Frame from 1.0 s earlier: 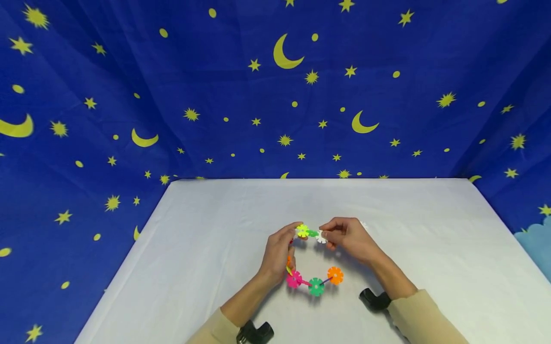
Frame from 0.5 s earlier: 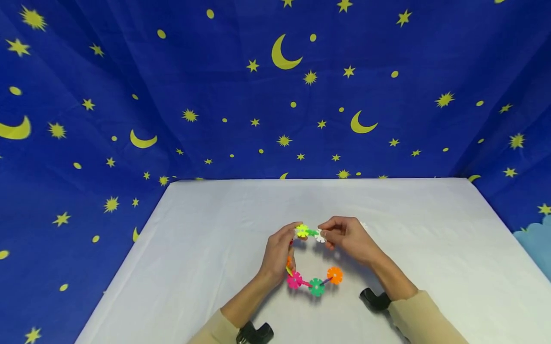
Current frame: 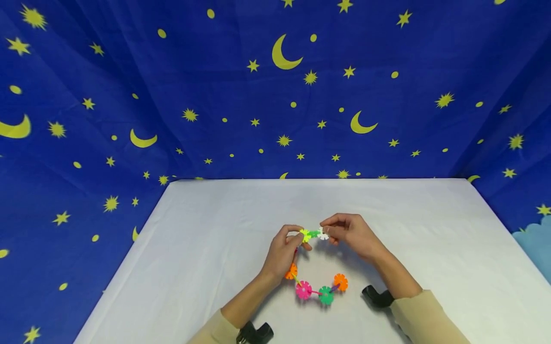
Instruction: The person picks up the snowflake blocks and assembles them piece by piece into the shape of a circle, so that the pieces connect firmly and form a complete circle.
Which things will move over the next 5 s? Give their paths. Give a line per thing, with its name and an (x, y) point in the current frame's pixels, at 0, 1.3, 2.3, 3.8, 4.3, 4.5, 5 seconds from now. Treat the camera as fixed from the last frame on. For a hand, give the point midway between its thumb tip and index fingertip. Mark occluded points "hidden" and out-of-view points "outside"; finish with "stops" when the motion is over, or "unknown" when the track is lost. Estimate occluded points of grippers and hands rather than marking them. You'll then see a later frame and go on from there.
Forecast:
white snowflake block: hidden (357, 223) (358, 228) (323, 233) (320, 234) stops
right hand: (321, 228) (356, 219) (357, 226) (326, 235) (321, 240) stops

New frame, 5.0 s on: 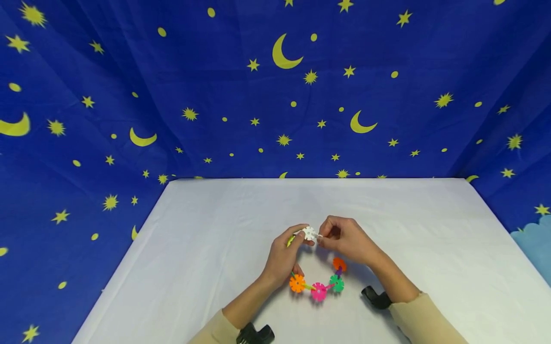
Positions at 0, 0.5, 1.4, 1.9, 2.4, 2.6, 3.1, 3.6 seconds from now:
right hand: (318, 241) (323, 241) (332, 246) (328, 239) stops

